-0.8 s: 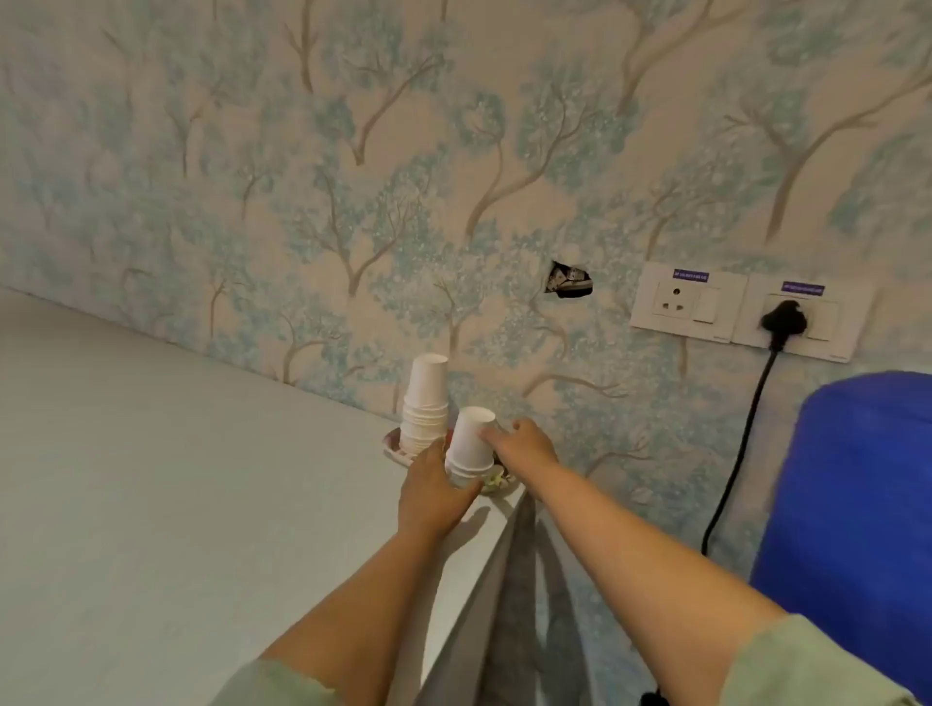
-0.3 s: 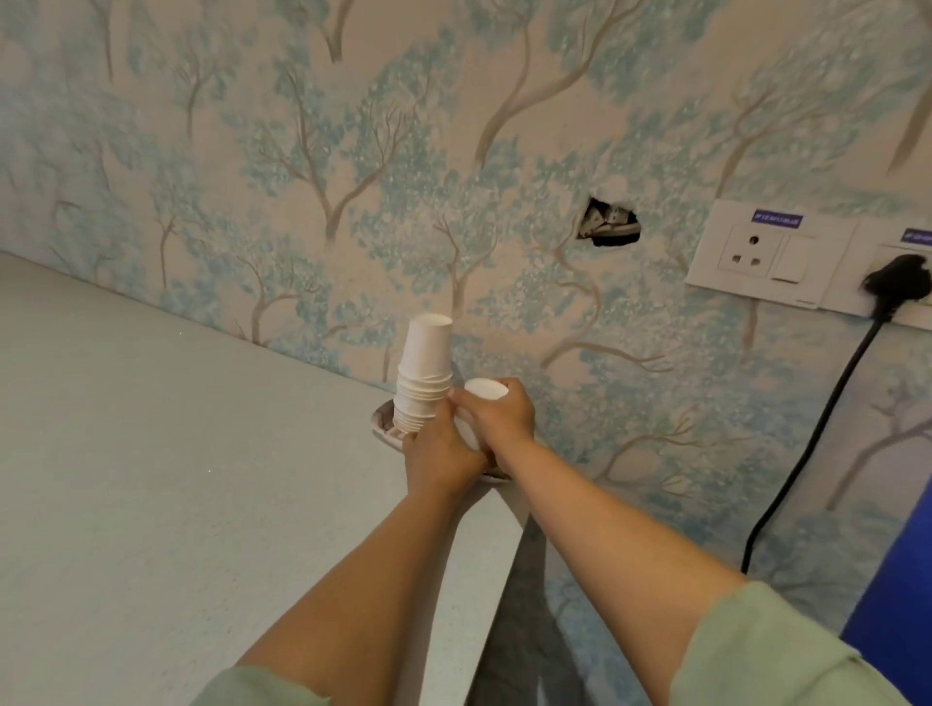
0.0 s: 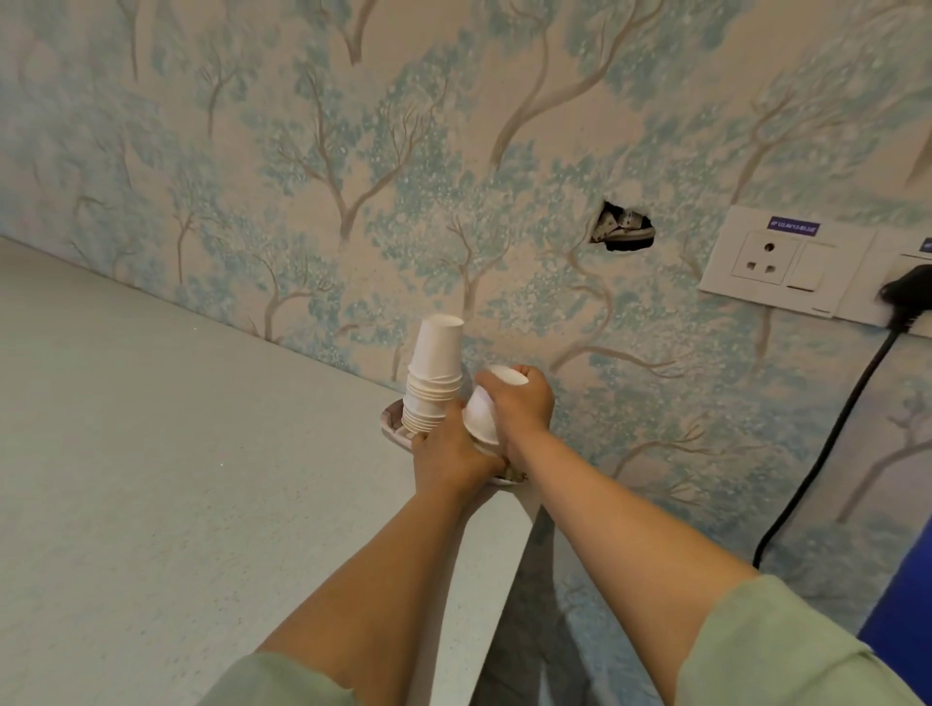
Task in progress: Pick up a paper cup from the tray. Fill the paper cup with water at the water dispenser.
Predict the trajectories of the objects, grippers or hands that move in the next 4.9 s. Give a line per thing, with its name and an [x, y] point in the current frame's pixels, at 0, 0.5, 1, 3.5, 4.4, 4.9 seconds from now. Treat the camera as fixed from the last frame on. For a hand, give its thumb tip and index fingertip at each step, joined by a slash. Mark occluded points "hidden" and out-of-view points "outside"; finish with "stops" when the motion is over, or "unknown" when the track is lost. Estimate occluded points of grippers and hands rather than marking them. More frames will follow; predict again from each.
white paper cup: [492, 403] [549, 378] [624, 613] outside outside hidden
left hand: [515, 447]/[482, 406] [534, 458]/[490, 402] [520, 618]/[442, 518] outside outside outside
right hand: [474, 372]/[498, 373] [582, 345]/[557, 368] [660, 570]/[601, 575] outside outside unknown

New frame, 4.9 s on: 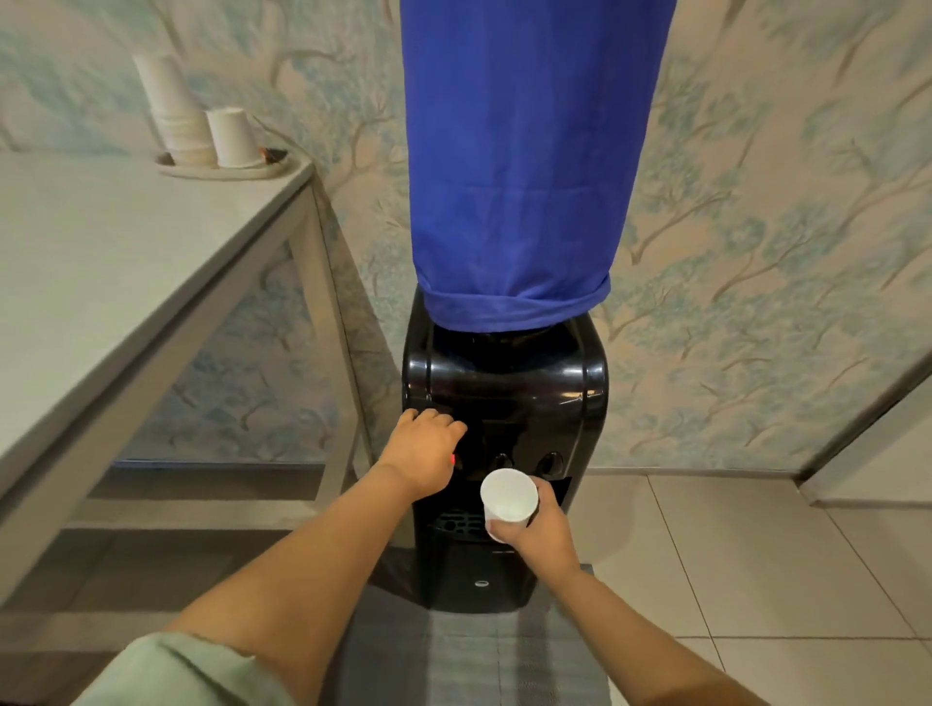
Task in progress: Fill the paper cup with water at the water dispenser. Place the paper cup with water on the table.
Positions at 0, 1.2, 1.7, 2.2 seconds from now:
white paper cup: [508, 502] outside outside outside
left hand: [450, 453]/[462, 419] outside outside outside
right hand: [487, 525]/[520, 479] outside outside outside

